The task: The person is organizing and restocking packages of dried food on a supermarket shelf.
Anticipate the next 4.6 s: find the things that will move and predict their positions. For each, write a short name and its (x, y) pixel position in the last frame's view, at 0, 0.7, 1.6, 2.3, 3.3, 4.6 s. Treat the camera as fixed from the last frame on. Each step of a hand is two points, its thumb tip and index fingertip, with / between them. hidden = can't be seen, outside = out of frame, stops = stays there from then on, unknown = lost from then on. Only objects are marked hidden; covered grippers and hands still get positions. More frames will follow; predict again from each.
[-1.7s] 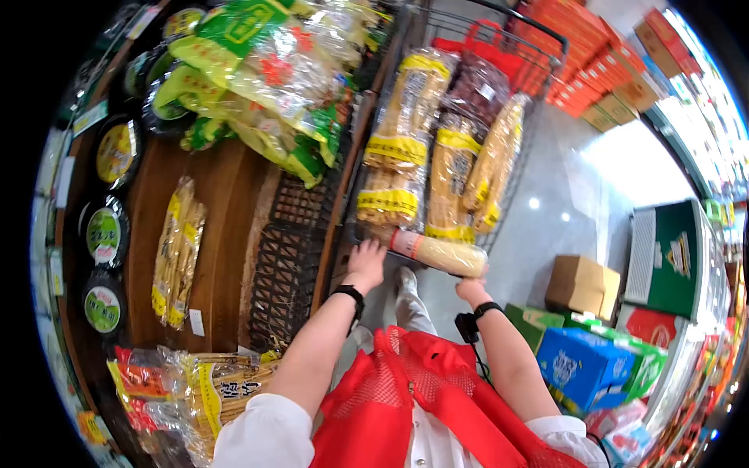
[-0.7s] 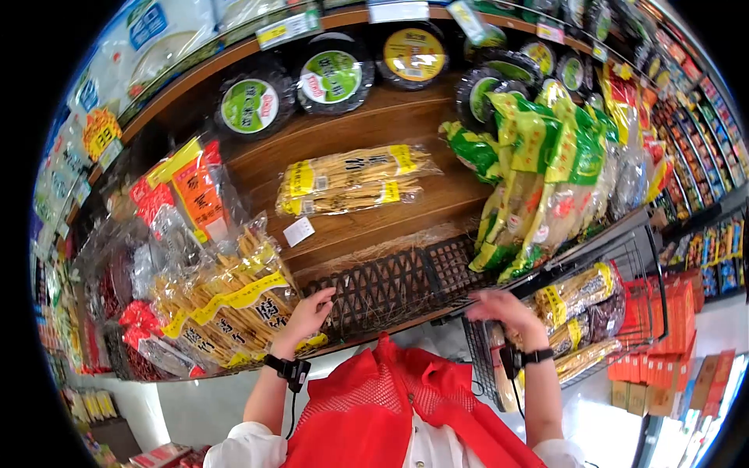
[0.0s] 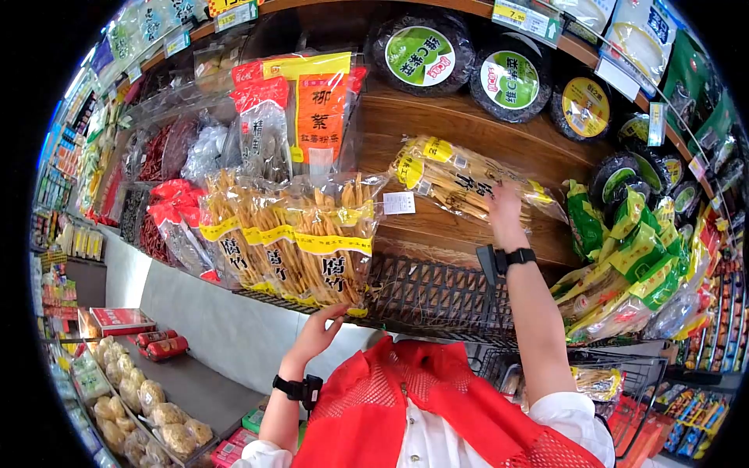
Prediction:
yellow-labeled bag of dried tofu sticks: (470, 178) (464, 248) (463, 313) (485, 297) (573, 350) (403, 92)
yellow-labeled bag of dried tofu sticks: (448, 201) (448, 201) (448, 201) (448, 201) (473, 193) (290, 360)
left hand: (342, 318)/(346, 301) (450, 314)/(455, 281) (434, 333)/(436, 295) (438, 324)/(438, 284) (458, 193)/(476, 164) (291, 359)/(279, 346)
right hand: (498, 181)/(496, 181) (518, 272)/(509, 259) (452, 295)/(442, 273) (442, 320)/(456, 295) (540, 356)/(551, 346) (397, 100)/(400, 91)

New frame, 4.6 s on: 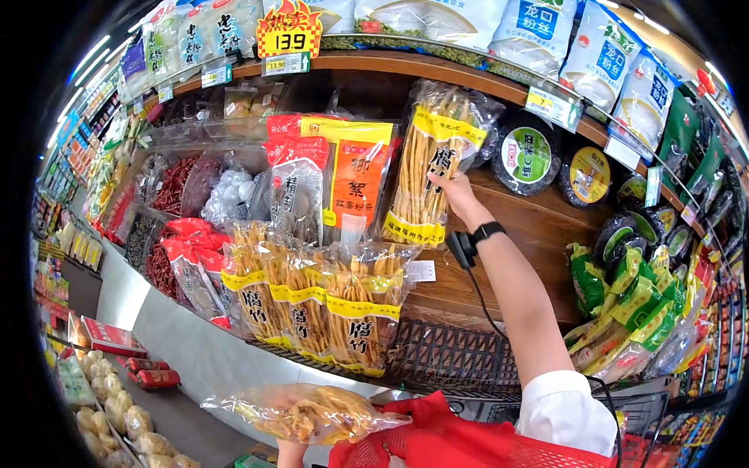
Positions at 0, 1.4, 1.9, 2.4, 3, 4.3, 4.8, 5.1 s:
yellow-labeled bag of dried tofu sticks: (435, 166) (436, 178) (436, 178) (436, 178) (428, 108) (455, 263) (451, 261) (424, 248)
yellow-labeled bag of dried tofu sticks: (307, 414) (459, 329) (491, 242) (418, 189) (420, 193) (432, 317) (428, 324) (425, 323)
left hand: (311, 413)/(300, 401) (441, 329)/(440, 315) (371, 356)/(369, 334) (330, 381)/(326, 366) (321, 372)/(318, 359) (425, 333)/(416, 313) (419, 335)/(410, 312) (413, 335)/(406, 310)
right hand: (429, 173)/(431, 163) (468, 348)/(462, 335) (486, 272)/(492, 256) (417, 226)/(429, 219) (423, 206)/(429, 201) (430, 337)/(432, 326) (433, 339)/(434, 328) (432, 331)/(431, 318)

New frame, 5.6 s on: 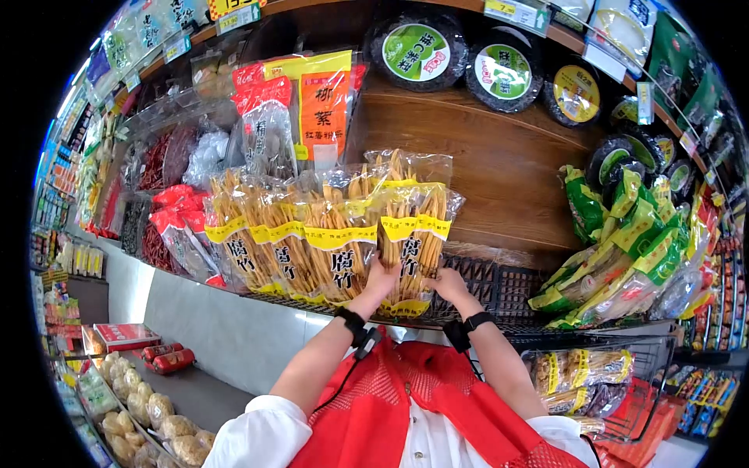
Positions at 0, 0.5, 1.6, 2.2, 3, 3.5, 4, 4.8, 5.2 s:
yellow-labeled bag of dried tofu sticks: hidden hidden hidden (549, 373) (549, 373) (572, 406) (556, 427) (552, 327) (492, 268)
left hand: (400, 260)/(381, 248) (408, 267)/(421, 238) (392, 264)/(408, 239) (413, 281)/(425, 259) (536, 380)/(561, 376) (570, 412)/(580, 407) (554, 453)/(566, 446) (530, 367)/(549, 340) (471, 295)/(471, 271)
right hand: (423, 277)/(433, 275) (431, 263)/(437, 261) (428, 247)/(416, 222) (523, 345)/(541, 327) (511, 447)/(518, 443) (542, 442)/(544, 436) (563, 424)/(559, 414) (564, 381)/(580, 361) (559, 296)/(548, 287)

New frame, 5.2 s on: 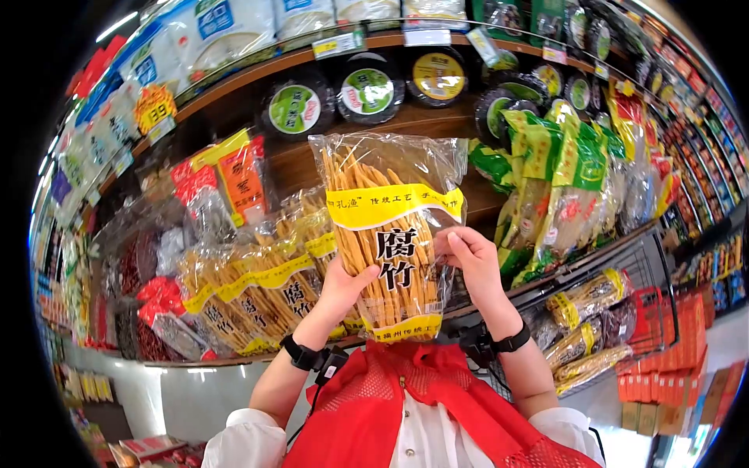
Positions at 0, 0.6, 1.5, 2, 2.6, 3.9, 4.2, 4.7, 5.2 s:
yellow-labeled bag of dried tofu sticks: (318, 252) (318, 252) (318, 252) (318, 252) (318, 252) (318, 252) (318, 252) (342, 266) (343, 271)
yellow-labeled bag of dried tofu sticks: (392, 238) (428, 233) (466, 254) (449, 260) (437, 240) (400, 230) (398, 232) (395, 226) (395, 226)
left hand: (376, 262)/(372, 245) (417, 261)/(409, 244) (440, 233)/(446, 228) (495, 201)/(499, 191) (423, 273)/(419, 268) (386, 273)/(385, 273) (376, 281)/(373, 271) (345, 281)/(326, 274) (339, 278)/(325, 273)
right hand: (453, 231)/(440, 229) (479, 158)/(476, 158) (506, 219)/(507, 219) (452, 291)/(444, 269) (450, 251)/(446, 245) (413, 238)/(415, 231) (418, 245)/(422, 239) (356, 261)/(362, 239) (371, 285)/(368, 278)

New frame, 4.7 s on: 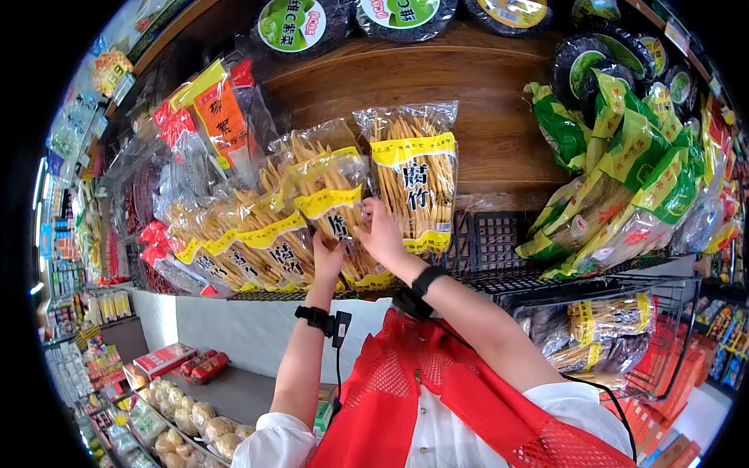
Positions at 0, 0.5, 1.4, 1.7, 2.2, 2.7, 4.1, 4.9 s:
yellow-labeled bag of dried tofu sticks: (413, 181) (413, 181) (400, 194) (405, 190) (409, 186) (409, 132) stops
yellow-labeled bag of dried tofu sticks: (610, 317) (610, 317) (610, 317) (610, 317) (610, 317) (610, 317) (620, 308) (606, 366)
left hand: (344, 240)/(324, 227) (339, 233)/(324, 224) (368, 246)/(382, 222) (364, 247)/(377, 226) (377, 249)/(394, 234) (392, 258)/(400, 239) (593, 321)/(602, 302) (546, 390)/(578, 365)
right hand: (356, 224)/(366, 197) (374, 248)/(373, 238) (415, 216)/(427, 203) (423, 213)/(436, 204) (427, 206)/(440, 202) (528, 266)/(526, 266) (544, 390)/(549, 383) (594, 369)/(598, 360)

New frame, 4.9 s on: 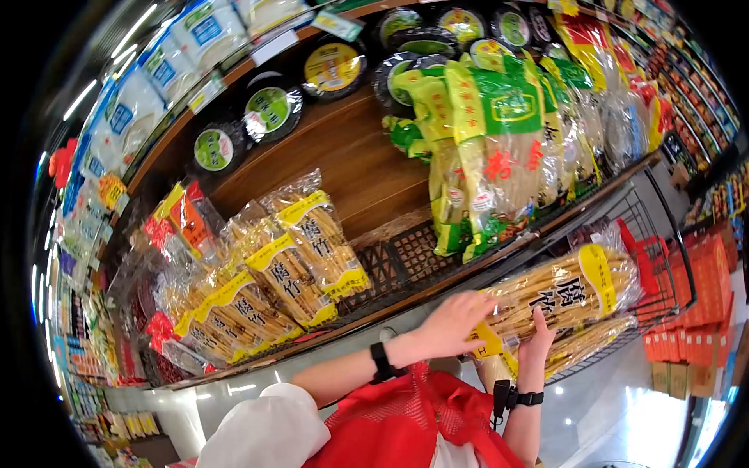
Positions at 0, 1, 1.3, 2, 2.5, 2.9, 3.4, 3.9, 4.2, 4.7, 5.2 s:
yellow-labeled bag of dried tofu sticks: (556, 297) (278, 260) (305, 244) (334, 257) (318, 250) stops
left hand: (480, 344)/(496, 303) (271, 292)/(274, 277) (288, 278)/(279, 262) (321, 275)/(316, 272) (304, 271)/(293, 260) (322, 248)/(313, 227) (336, 277)/(324, 251) (335, 285)/(330, 262) (393, 297)/(392, 271) (490, 342)/(506, 318) (533, 370)/(536, 355)
right hand: (539, 306)/(546, 297) (289, 276)/(293, 254) (307, 266)/(303, 249) (343, 260)/(346, 250) (331, 254)/(334, 222) (324, 251)/(318, 227) (334, 282)/(328, 252) (507, 295)/(529, 284) (564, 345)/(584, 355) (551, 351)/(566, 362) (540, 369)/(555, 363)

